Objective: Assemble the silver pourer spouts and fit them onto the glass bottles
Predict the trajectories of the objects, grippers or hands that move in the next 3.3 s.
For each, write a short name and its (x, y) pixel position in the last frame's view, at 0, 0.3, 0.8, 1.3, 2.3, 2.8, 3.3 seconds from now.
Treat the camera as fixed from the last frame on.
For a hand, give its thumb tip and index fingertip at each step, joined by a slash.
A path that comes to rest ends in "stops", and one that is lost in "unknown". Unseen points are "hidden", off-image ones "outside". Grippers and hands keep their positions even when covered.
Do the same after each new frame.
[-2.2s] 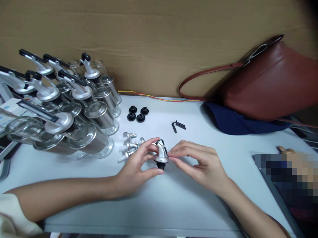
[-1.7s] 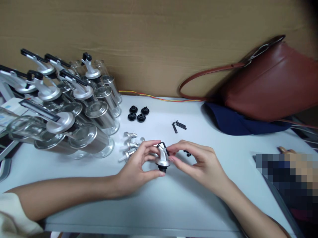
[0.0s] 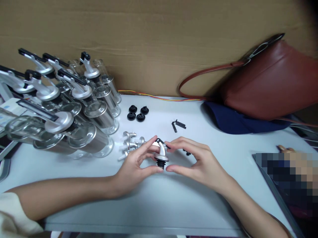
silver pourer spout with black stopper: (161, 156) (162, 157) (162, 156) (162, 157) (176, 149) (180, 154) (196, 186)
black plastic lever: (162, 142) (163, 142) (163, 141) (164, 142) (174, 137) (186, 137) (223, 163)
glass bottle with steel sleeve: (55, 142) (55, 142) (55, 142) (55, 142) (55, 142) (52, 146) (117, 222)
left hand: (163, 171)/(161, 137) (163, 171)/(161, 137) (163, 169)/(160, 136) (163, 171)/(162, 138) (139, 191)/(179, 175) (42, 130)/(39, 126) outside
right hand: (165, 167)/(167, 152) (165, 165)/(166, 152) (165, 160)/(169, 151) (165, 163)/(161, 141) (173, 161)/(162, 153) (176, 159)/(168, 153) (186, 189)/(185, 183)

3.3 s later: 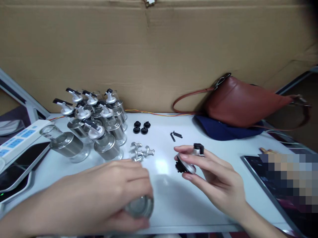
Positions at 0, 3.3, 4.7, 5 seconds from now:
silver pourer spout with black stopper: (187, 163) (74, 162) (66, 134) (66, 134)
black plastic lever: (199, 147) (58, 159) (64, 125) (64, 125)
glass bottle with steel sleeve: (138, 204) (94, 173) (83, 146) (83, 146)
silver pourer spout: (149, 151) (149, 151) (149, 151) (154, 155)
left hand: (143, 218)/(147, 211) (91, 169)/(79, 158) (163, 208)/(158, 206) (162, 209)/(157, 208)
right hand: (183, 171)/(179, 157) (161, 204)/(159, 197) (158, 160)/(155, 151) (157, 160)/(155, 160)

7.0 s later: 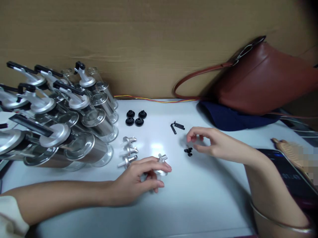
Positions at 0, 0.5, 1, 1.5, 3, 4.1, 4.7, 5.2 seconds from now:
silver pourer spout: (161, 167) (160, 168) (159, 165) (160, 165) (163, 175) (158, 163) stops
small black spout tip: (189, 141) (187, 140) (167, 151) (167, 154) (171, 163) (165, 151) stops
left hand: (163, 184)/(171, 175) (163, 184)/(159, 152) (162, 182)/(161, 156) (162, 181)/(159, 155) (165, 195)/(164, 159) (162, 180)/(157, 153) stops
right hand: (194, 147)/(190, 145) (185, 143)/(187, 143) (167, 152)/(162, 153) (166, 156)/(168, 155) (169, 161)/(160, 168) (170, 146)/(166, 150) (169, 151)/(164, 153) (169, 152)/(165, 154)

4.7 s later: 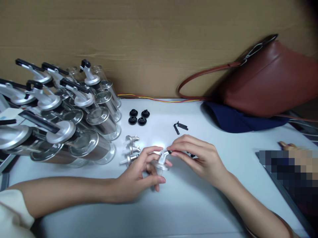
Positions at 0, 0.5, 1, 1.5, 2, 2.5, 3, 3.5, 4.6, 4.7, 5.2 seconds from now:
silver pourer spout: (162, 163) (162, 163) (163, 164) (174, 168) (203, 140) (200, 139) (184, 136) (174, 153) (165, 156) (165, 156) (166, 159)
small black spout tip: (169, 152) (170, 152) (171, 152) (180, 153) hidden hidden hidden hidden hidden hidden (178, 159)
black ribbed stopper: (142, 121) (142, 121) (142, 121) (142, 121) (149, 135) (158, 154) (169, 179) (155, 155) (154, 154) (154, 155) (156, 159)
left hand: (165, 180)/(162, 154) (165, 181)/(162, 154) (165, 180)/(164, 153) (166, 180)/(177, 153) (145, 135)/(157, 122) (153, 142)/(159, 143) (163, 174)/(160, 178) (149, 153)/(149, 159) (155, 160)/(148, 152) (155, 161)/(150, 152) (159, 168)/(153, 160)
right hand: (173, 151)/(168, 153) (173, 152)/(169, 154) (168, 175)/(167, 149) (171, 156)/(172, 162) (215, 133)/(204, 136) (214, 132)/(208, 136) (189, 136)/(191, 137) (178, 152)/(184, 153) (168, 160)/(174, 158) (167, 159)/(172, 157) (167, 163)/(169, 163)

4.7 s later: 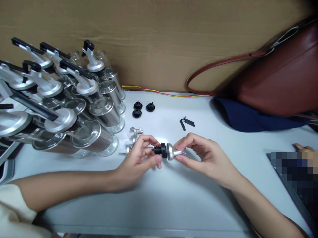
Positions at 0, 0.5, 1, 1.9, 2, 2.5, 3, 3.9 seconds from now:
silver pourer spout: (171, 152) (172, 155) (171, 160) (169, 145) (172, 146) (169, 152) (167, 155) (164, 158)
black ribbed stopper: (161, 150) (162, 155) (164, 161) (164, 149) (168, 151) (170, 158) (168, 162) (166, 164)
left hand: (161, 157)/(155, 147) (164, 164)/(158, 155) (166, 172)/(159, 165) (163, 157)/(159, 149) (162, 155)/(162, 150) (166, 161)/(162, 151) (165, 169)/(161, 155) (163, 173)/(158, 159)
right hand: (173, 156)/(178, 153) (173, 159)/(175, 160) (172, 164)/(173, 164) (168, 158)/(163, 143) (170, 156)/(167, 145) (173, 160)/(165, 156) (172, 167)/(161, 156) (171, 172)/(160, 162)

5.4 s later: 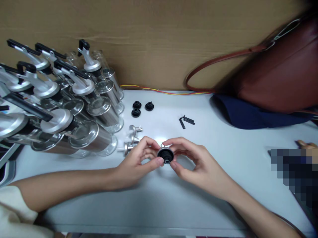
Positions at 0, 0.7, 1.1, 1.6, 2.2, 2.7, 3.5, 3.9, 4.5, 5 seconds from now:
silver pourer spout: (165, 151) (164, 150) (163, 150) (163, 151) (162, 154) (165, 156) (166, 156) (164, 155) (163, 158) hidden
small black spout tip: hidden hidden hidden (160, 139) (158, 140) (165, 142) (166, 143) (162, 142) (161, 144) hidden
black ribbed stopper: (166, 157) (164, 156) (163, 156) (163, 158) (162, 162) (162, 162) (162, 162) (162, 162) (162, 165) hidden
black plastic lever: (182, 124) (182, 124) (182, 124) (182, 124) (182, 124) (182, 124) (177, 138) (175, 138) (171, 139) (169, 142)
left hand: (164, 160)/(157, 151) (162, 163)/(163, 150) (160, 162)/(165, 149) (163, 166)/(165, 151) (164, 167)/(165, 156) (163, 167)/(168, 161) (163, 167)/(171, 161) (163, 167)/(161, 145) (163, 169)/(163, 136) unknown
right hand: (171, 163)/(162, 150) (168, 165)/(167, 153) (168, 164)/(166, 151) (168, 164)/(169, 156) (171, 159)/(169, 158) (183, 142)/(179, 135) (183, 141)/(182, 145) (183, 142)/(181, 147) (180, 144)/(181, 152) (177, 149)/(178, 155)

